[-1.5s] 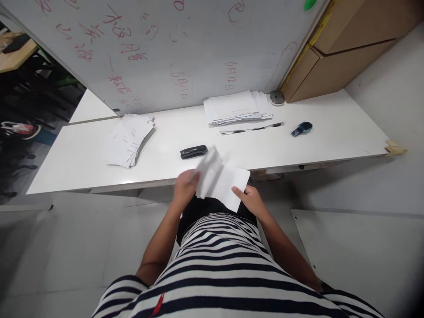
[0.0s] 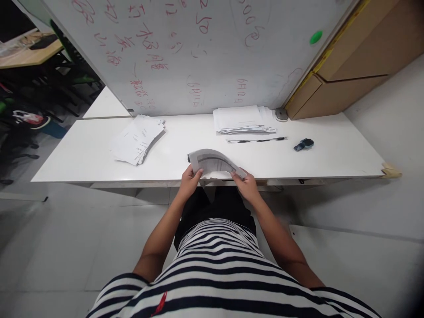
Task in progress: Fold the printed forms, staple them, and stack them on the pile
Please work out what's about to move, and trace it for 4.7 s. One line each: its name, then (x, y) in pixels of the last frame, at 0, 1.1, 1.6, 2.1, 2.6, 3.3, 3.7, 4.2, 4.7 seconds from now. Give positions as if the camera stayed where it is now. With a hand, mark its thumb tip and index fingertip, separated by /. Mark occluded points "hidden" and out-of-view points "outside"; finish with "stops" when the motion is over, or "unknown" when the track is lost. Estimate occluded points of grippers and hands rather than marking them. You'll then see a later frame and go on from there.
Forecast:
black stapler: (190, 157) (202, 158) stops
printed forms with gray table: (217, 163) (238, 175) (229, 174) (229, 174) (228, 179) (252, 177) (249, 177) (245, 124) (237, 120)
left hand: (202, 170)/(202, 166) (206, 162)/(204, 155) (209, 164)/(209, 152) (208, 165)/(215, 159) (209, 165)/(210, 155) stops
right hand: (233, 173)/(230, 169) (251, 180)/(251, 178) (243, 179)/(242, 177) (242, 179)/(241, 178) (242, 185)/(240, 183) (269, 184)/(267, 180) (264, 184)/(263, 180) (257, 124)/(259, 122) (238, 147)/(246, 135)

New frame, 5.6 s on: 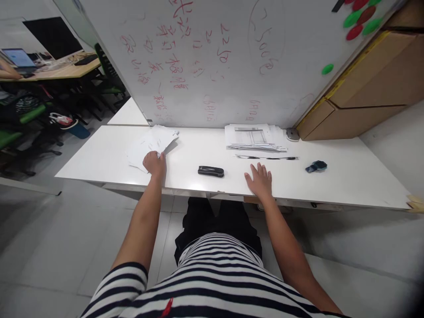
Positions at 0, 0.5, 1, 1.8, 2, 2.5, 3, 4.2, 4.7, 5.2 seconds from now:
white forms with sparse text: (156, 141) (143, 138) (141, 138) (152, 145) (152, 144) (155, 143) (156, 143) (188, 180) (196, 184) (214, 179)
left hand: (162, 154)/(158, 153) (149, 155)/(154, 158) (147, 155)/(152, 157) (163, 154)/(158, 154) (164, 155)/(158, 154) (160, 155)/(158, 155) (161, 154)/(159, 155) (197, 191)/(197, 194) (203, 194)/(202, 196) (193, 186)/(190, 189)

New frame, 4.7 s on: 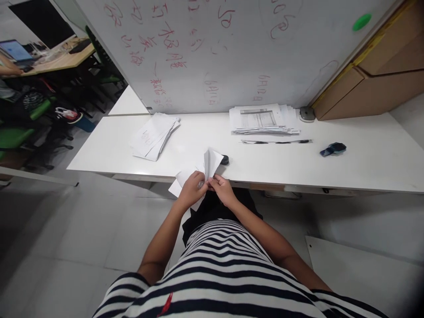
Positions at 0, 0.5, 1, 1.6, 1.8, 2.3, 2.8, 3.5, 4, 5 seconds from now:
white forms with sparse text: (199, 173) (218, 167) (225, 168) (224, 170) (223, 171) (223, 172) (222, 174) (224, 180) (224, 173) (220, 171)
thin white paper sheet: hidden (195, 160) (223, 157) (223, 158) (222, 159) (224, 159) (223, 160) (222, 162) (171, 152) (153, 136)
left hand: (207, 183)/(206, 185) (196, 175)/(193, 178) (229, 183)/(226, 164) (227, 184)/(225, 169) (226, 182)/(225, 170) (225, 179)/(225, 170) (225, 180)/(225, 172) (214, 171)/(217, 168) (158, 157)/(159, 157) (217, 180)/(220, 179)
right hand: (210, 178)/(207, 176) (236, 175)/(235, 179) (233, 178)/(231, 177) (232, 178)/(229, 179) (232, 177)/(228, 178) (231, 176)/(227, 174) (228, 177)/(224, 176) (230, 178)/(229, 184) (238, 176)/(242, 187) (236, 178)/(233, 184)

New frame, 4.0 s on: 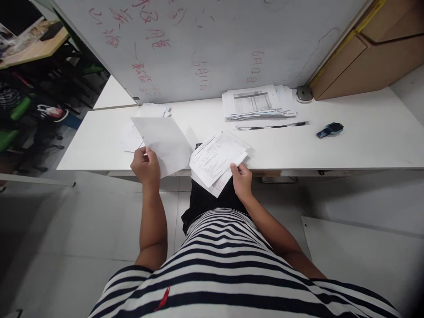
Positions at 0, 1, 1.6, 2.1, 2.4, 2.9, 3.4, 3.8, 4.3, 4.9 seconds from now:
black stapler: (198, 146) (198, 146) (198, 146) (198, 146) (198, 146) (198, 146) (198, 146) (210, 149) stops
white forms with sparse text: (219, 162) (214, 160) (217, 161) (171, 177) (170, 191) (189, 194) (246, 173) (251, 168) (244, 167) (242, 164)
thin white paper sheet: (164, 145) (144, 129) (144, 129) (144, 129) (144, 129) hidden hidden hidden hidden hidden
blank-backed white forms: hidden hidden hidden (211, 163) (161, 118) (143, 128) stops
left hand: (148, 150)/(149, 150) (211, 169)/(214, 169) (192, 163)/(188, 163) (147, 191)/(144, 193) (146, 205)/(146, 207) (163, 200)/(163, 201) (224, 151)/(221, 151) (211, 140)/(209, 149) stops
right hand: (232, 164)/(237, 174) (230, 166)/(228, 172) (230, 168)/(227, 169) (217, 156)/(216, 153) (166, 109)/(166, 109) (192, 142)/(190, 133) (263, 176)/(259, 172) (266, 173)/(263, 172) (259, 170)/(259, 169) (258, 168)/(257, 166)

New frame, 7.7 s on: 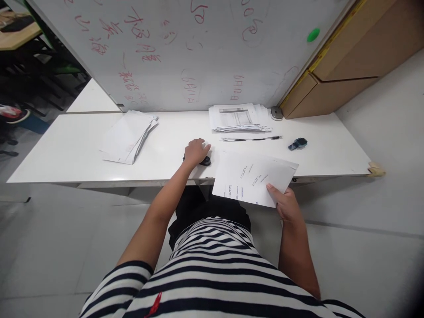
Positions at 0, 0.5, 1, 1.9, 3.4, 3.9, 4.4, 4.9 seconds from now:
white forms with sparse text: (253, 178) (250, 176) (238, 116) (234, 116) stops
blank-backed white forms: (128, 135) (128, 135) (128, 135) (128, 135) (160, 130) (235, 181) (223, 174) (233, 174)
left hand: (209, 145)/(205, 142) (209, 145)/(205, 143) (208, 145)/(205, 145) (207, 140)/(206, 140) (171, 156)/(168, 157) (219, 191)/(218, 190) (194, 167)/(194, 169) (226, 191)/(222, 178)
right hand: (268, 184)/(266, 181) (262, 181)/(260, 178) (252, 121)/(253, 120) (231, 151)/(234, 143) (232, 150)/(231, 144) (264, 178)/(242, 171) (249, 195)/(242, 199) (239, 191)/(238, 198)

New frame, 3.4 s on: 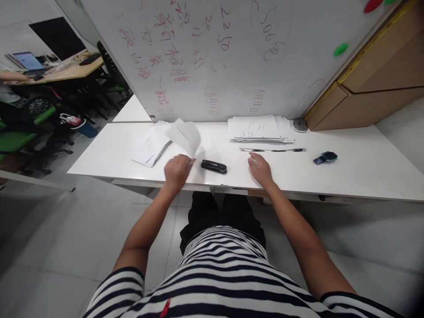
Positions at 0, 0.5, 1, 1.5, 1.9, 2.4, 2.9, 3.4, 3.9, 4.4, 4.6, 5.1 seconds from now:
blank-backed white forms: (184, 137) (250, 191) (238, 182) (248, 184) (247, 192) (235, 177) (249, 187) (249, 188) (257, 184) (234, 169) (230, 173) (262, 179)
left hand: (192, 161)/(189, 162) (234, 199)/(233, 198) (212, 173)/(211, 175) (241, 200)/(238, 186) (245, 212)/(243, 200) (207, 172)/(206, 172) (248, 216)/(249, 193) (228, 192)/(228, 183) (232, 182)/(230, 177) (217, 176)/(218, 172) (216, 177)/(216, 173) (219, 173)/(218, 163)
right hand: (249, 159)/(248, 154) (282, 191)/(259, 182) (265, 207)/(257, 211) (255, 201)/(254, 210) (250, 201)/(251, 212) (256, 200)/(254, 211) (278, 196)/(259, 190) (265, 200)/(265, 194) (277, 195)/(278, 190) (244, 185)/(242, 180) (244, 188)/(242, 185) (272, 197)/(271, 196)

